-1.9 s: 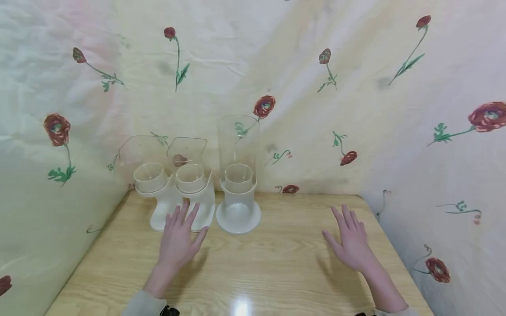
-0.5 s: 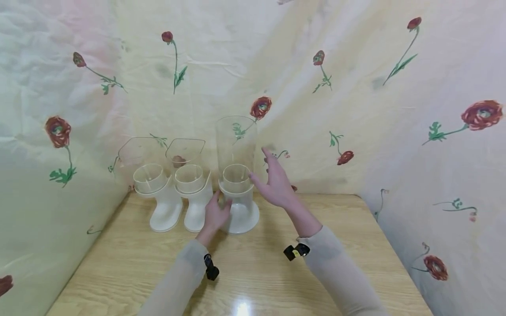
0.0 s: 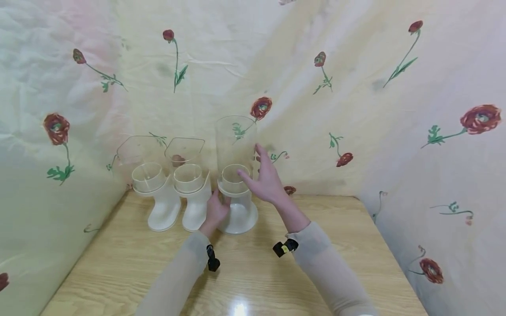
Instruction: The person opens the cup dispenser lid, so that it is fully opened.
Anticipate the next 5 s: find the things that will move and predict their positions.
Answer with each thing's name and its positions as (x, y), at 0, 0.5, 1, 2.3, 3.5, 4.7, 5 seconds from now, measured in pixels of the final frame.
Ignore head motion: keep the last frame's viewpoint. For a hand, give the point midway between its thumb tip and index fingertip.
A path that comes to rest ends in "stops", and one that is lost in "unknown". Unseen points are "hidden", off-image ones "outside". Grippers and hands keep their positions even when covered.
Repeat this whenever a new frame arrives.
white round-footed cup dispenser base: (236, 202) (237, 202) (240, 203) (249, 234) (251, 254) (256, 259) (256, 262)
clear cylindrical dispenser lid: (236, 153) (236, 153) (238, 155) (253, 175) (258, 202) (262, 205) (262, 207)
left hand: (234, 191) (236, 191) (238, 192) (246, 218) (246, 236) (252, 241) (251, 243)
right hand: (255, 157) (251, 156) (254, 158) (269, 182) (274, 212) (280, 208) (281, 208)

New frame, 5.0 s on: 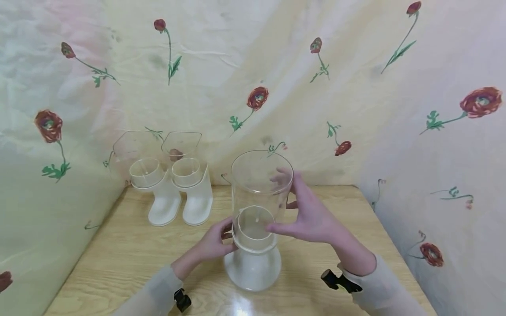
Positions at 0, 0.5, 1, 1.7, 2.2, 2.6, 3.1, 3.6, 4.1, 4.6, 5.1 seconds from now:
white round-footed cup dispenser base: (255, 251) (256, 247) (256, 247) (257, 245) (256, 242) (257, 241) stops
clear cylindrical dispenser lid: (259, 197) (262, 194) (261, 194) (264, 191) (263, 189) (263, 188) (262, 187) stops
right hand: (278, 198) (278, 195) (279, 197) (281, 191) (279, 190) (280, 194) (277, 191) (276, 186) (274, 187) (273, 163) (262, 168)

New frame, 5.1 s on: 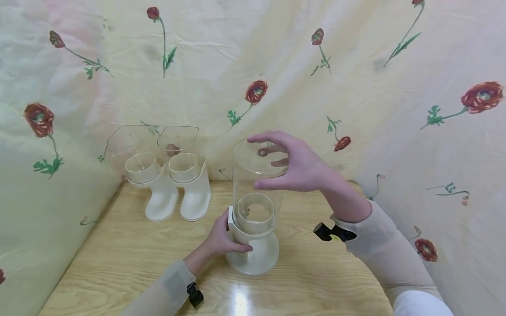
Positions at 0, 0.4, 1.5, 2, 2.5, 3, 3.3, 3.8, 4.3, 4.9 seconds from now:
right hand: (261, 163) (266, 163) (271, 161) (270, 163) (272, 169) (272, 169) (271, 171) (271, 173) (272, 172) (277, 164)

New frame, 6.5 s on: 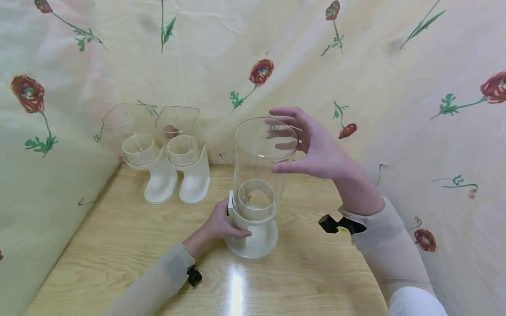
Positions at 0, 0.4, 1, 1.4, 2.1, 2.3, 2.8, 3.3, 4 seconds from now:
white round-footed cup dispenser base: (253, 219) (253, 219) (254, 219) (254, 219) (253, 219) (253, 219) (253, 222) (251, 222) (242, 213)
clear cylindrical dispenser lid: (262, 164) (262, 165) (263, 163) (264, 164) (270, 162) (270, 159) (288, 146) (296, 143) (304, 143)
left hand: (257, 215) (257, 214) (257, 216) (257, 216) (257, 215) (257, 215) (255, 217) (252, 221) (236, 204)
right hand: (279, 140) (280, 145) (281, 139) (279, 141) (292, 143) (292, 139) (315, 119) (324, 115) (334, 115)

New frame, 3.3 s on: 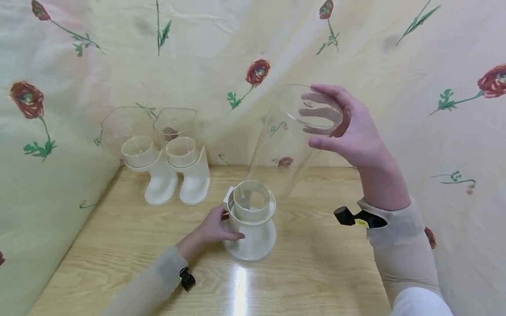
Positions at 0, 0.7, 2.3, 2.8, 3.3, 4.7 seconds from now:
white round-footed cup dispenser base: (251, 221) (240, 213) (229, 176) (231, 174) (230, 172) (234, 176)
clear cylindrical dispenser lid: (291, 143) (300, 143) (284, 154) (281, 160) (281, 162) (283, 167)
left hand: (251, 220) (236, 204) (232, 158) (231, 162) (233, 160) (230, 167)
right hand: (318, 114) (329, 114) (305, 131) (298, 142) (297, 147) (300, 144)

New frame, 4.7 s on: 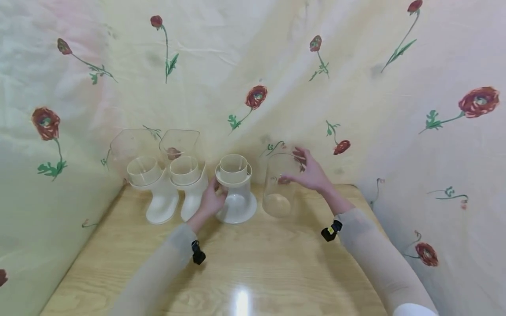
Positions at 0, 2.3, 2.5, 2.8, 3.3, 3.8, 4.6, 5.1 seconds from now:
white cup dispenser with square clear lid: (187, 176) (186, 177) (186, 178) (189, 177) (194, 180) (220, 193) (258, 213) (262, 220)
left hand: (231, 183) (191, 184) (191, 186) (190, 186) (191, 186) (210, 196) (246, 211) (251, 217)
right hand: (298, 160) (190, 150) (191, 150) (197, 147) (210, 146) (238, 162) (281, 189) (283, 197)

